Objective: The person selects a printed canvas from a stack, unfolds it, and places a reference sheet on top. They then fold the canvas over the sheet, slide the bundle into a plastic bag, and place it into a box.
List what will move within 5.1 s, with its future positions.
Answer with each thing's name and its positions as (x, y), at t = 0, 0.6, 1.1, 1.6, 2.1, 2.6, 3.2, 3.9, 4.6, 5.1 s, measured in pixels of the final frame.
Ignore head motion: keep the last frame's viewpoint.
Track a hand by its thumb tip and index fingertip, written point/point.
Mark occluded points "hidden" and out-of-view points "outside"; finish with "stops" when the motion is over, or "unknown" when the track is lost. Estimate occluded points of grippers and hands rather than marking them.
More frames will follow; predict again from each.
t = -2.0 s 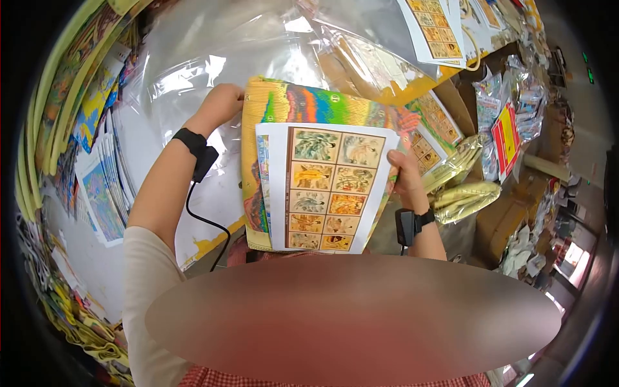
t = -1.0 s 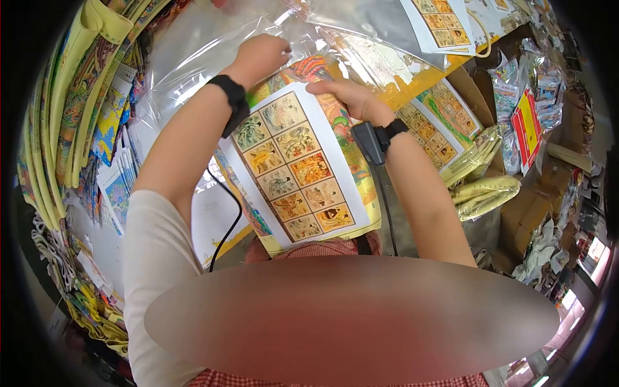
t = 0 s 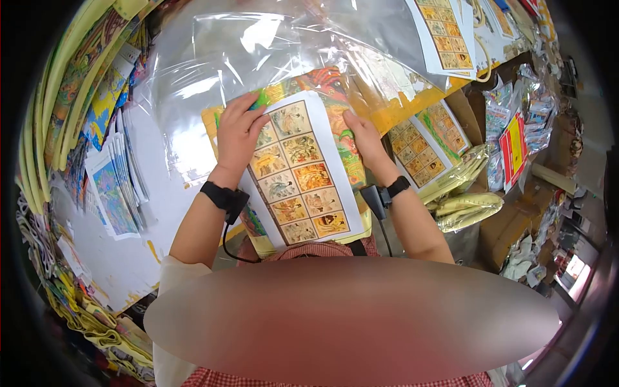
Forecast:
folded printed canvas with reference sheets: (295, 164) (280, 167) (281, 172) (288, 168) (286, 168) (288, 167) (289, 165) (277, 172) (284, 165) (286, 165)
clear plastic bag: (256, 53) (256, 53) (256, 53) (254, 52) (255, 53) (251, 56) (247, 55) (240, 64) (253, 54) (256, 59)
left hand: (264, 119)/(262, 108) (261, 134)/(256, 124) (220, 128)/(196, 111) (203, 106)/(202, 105) (203, 128)/(202, 121) (211, 117)/(209, 104) (200, 121)/(195, 122) (208, 154)/(208, 151) (222, 133)/(210, 126) (234, 152)/(220, 147)
right hand: (345, 112)/(335, 119) (280, 170)/(276, 133) (311, 146)/(318, 116) (325, 125)/(333, 113) (323, 126)/(331, 113) (323, 125)/(334, 112) (325, 123)/(342, 108) (309, 146)/(330, 124) (331, 119)/(347, 114) (330, 116)/(325, 121)

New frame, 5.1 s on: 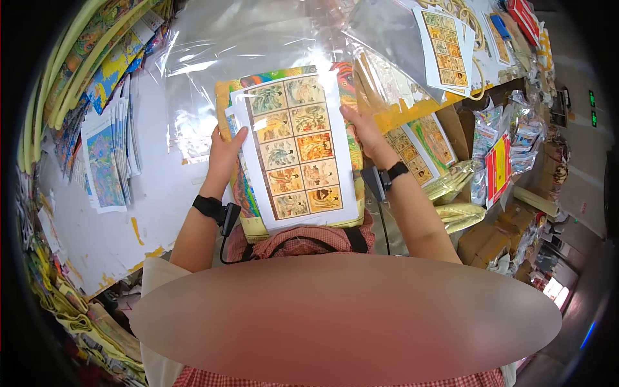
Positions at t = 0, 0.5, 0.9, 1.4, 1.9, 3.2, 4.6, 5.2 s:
folded printed canvas with reference sheets: (293, 148) (293, 146) (294, 145) (290, 141) (275, 87) (237, 98) (244, 101) (252, 101)
clear plastic bag: (276, 48) (271, 50) (274, 52) (270, 52) (252, 42) (218, 51) (230, 55) (240, 65)
left hand: (245, 128)/(229, 124) (237, 119)/(239, 125) (240, 129)/(234, 135) (239, 141)/(235, 145) (213, 112)/(225, 114) (203, 149)/(204, 164) (196, 149)/(199, 155) (199, 112)/(196, 124)
right hand: (342, 107)/(334, 113) (335, 80)/(328, 84) (342, 107)/(332, 112) (347, 138)/(344, 130) (309, 89)/(333, 72) (290, 68)/(289, 54) (300, 89)/(297, 84) (295, 74)/(293, 78)

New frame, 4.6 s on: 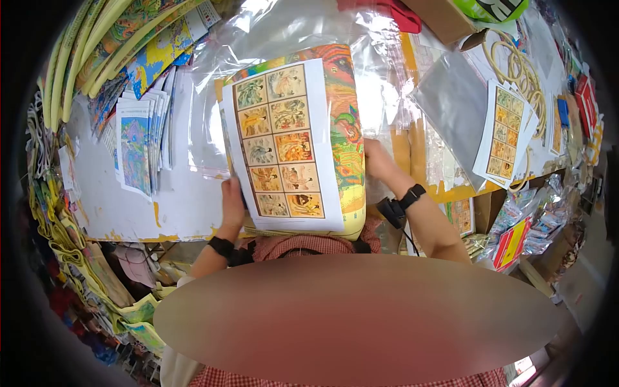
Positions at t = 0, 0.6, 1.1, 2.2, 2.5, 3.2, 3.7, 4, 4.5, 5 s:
folded printed canvas with reference sheets: (292, 143) (299, 155) (304, 160) (308, 156) (315, 188) (345, 84) (350, 101) (350, 103) (359, 110) (362, 112)
clear plastic bag: (288, 92) (300, 108) (303, 114) (310, 125) (315, 151) (344, 87) (349, 102) (349, 107) (359, 110) (362, 111)
left hand: (233, 177)/(234, 178) (243, 148)/(237, 149) (249, 190)/(249, 187) (244, 180)/(256, 176) (249, 236)/(252, 219) (288, 190)/(275, 170) (281, 180)/(280, 180) (290, 183)/(287, 178) (280, 177)/(285, 172) (284, 185)/(284, 175)
right hand: (351, 151)/(350, 142) (350, 150)/(347, 145) (368, 189)/(358, 184) (363, 199)/(357, 184) (372, 248)/(367, 229) (378, 191)/(381, 182) (402, 193)/(401, 202) (383, 203)/(382, 211) (391, 219)/(395, 221) (402, 223)/(406, 227)

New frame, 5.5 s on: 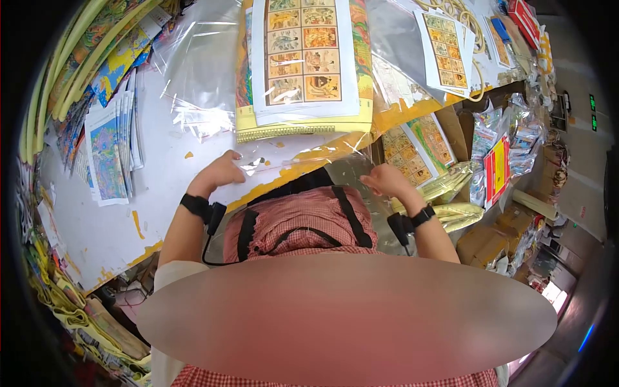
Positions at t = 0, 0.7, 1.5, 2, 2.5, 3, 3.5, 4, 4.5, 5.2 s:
folded printed canvas with reference sheets: (304, 58) (294, 69) (294, 69) (297, 58) (294, 48) (292, 49) (291, 62) (293, 59) (305, 87) (445, 140)
clear plastic bag: (304, 70) (294, 83) (297, 79) (296, 64) (293, 48) (292, 50) (291, 59) (293, 56) (306, 85) (445, 140)
left hand: (244, 176)/(240, 156) (240, 167)/(242, 169) (217, 165)/(214, 153) (235, 143)/(240, 140) (126, 47)/(148, 49) (163, 78)/(176, 98) (224, 135)/(220, 146) (246, 104)/(224, 97) (237, 122)/(252, 114) (418, 209)/(416, 197)
right hand: (365, 175)/(373, 183) (268, 166)/(267, 159) (404, 235)/(407, 228) (374, 150)/(371, 146) (443, 50)/(430, 48) (425, 56)/(415, 71) (364, 119)/(371, 118) (339, 91)/(355, 83) (381, 159)/(384, 146) (495, 204)/(499, 202)

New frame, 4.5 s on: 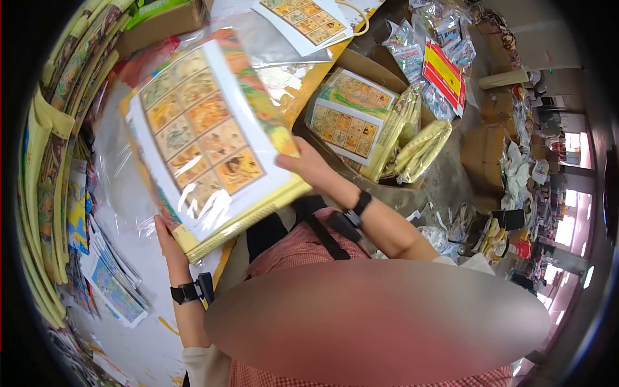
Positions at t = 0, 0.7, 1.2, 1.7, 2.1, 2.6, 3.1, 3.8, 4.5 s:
folded printed canvas with reference sheets: (208, 140) (365, 86) stops
clear plastic bag: (208, 137) (365, 86) stops
long yellow-edged printed canvas: hidden hidden hidden hidden hidden hidden hidden (45, 229) (145, 246)
left hand: (159, 212)/(170, 197) (346, 174)/(339, 165) (141, 282)/(132, 276) unknown
right hand: (275, 159)/(282, 143) (449, 106)/(453, 102) (299, 172)/(296, 164) (261, 194)/(263, 191) (300, 216)/(306, 212) (272, 216)/(279, 212) (276, 224)/(287, 222) (279, 204)/(287, 201) (259, 210)/(259, 211)

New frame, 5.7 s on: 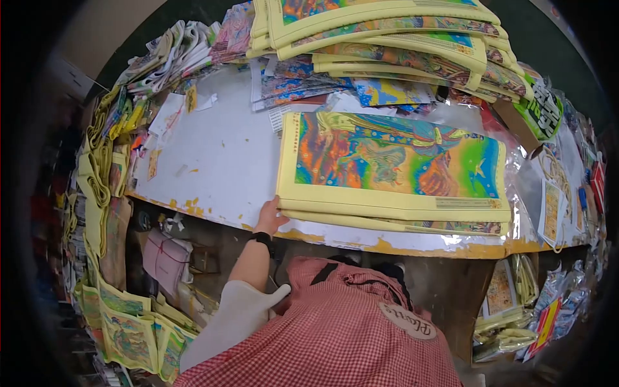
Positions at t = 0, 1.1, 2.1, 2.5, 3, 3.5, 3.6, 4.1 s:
long yellow-edged printed canvas: (392, 166) (402, 206) (419, 212) (418, 221) (424, 218) (419, 223) (421, 222) (428, 222)
left hand: (278, 197)/(282, 200) (300, 201)/(292, 190) (378, 199)/(369, 195) (417, 198)/(425, 175) (414, 205)/(432, 186) (390, 196)/(406, 198) (378, 200)/(394, 199) (389, 210)/(399, 204)
right hand: (412, 307)/(413, 307) (433, 229)/(430, 230) (468, 233)/(470, 238) (471, 242)/(478, 240) (442, 278)/(446, 268) (443, 276)/(448, 268) (443, 275)/(449, 267) (455, 270)/(457, 265)

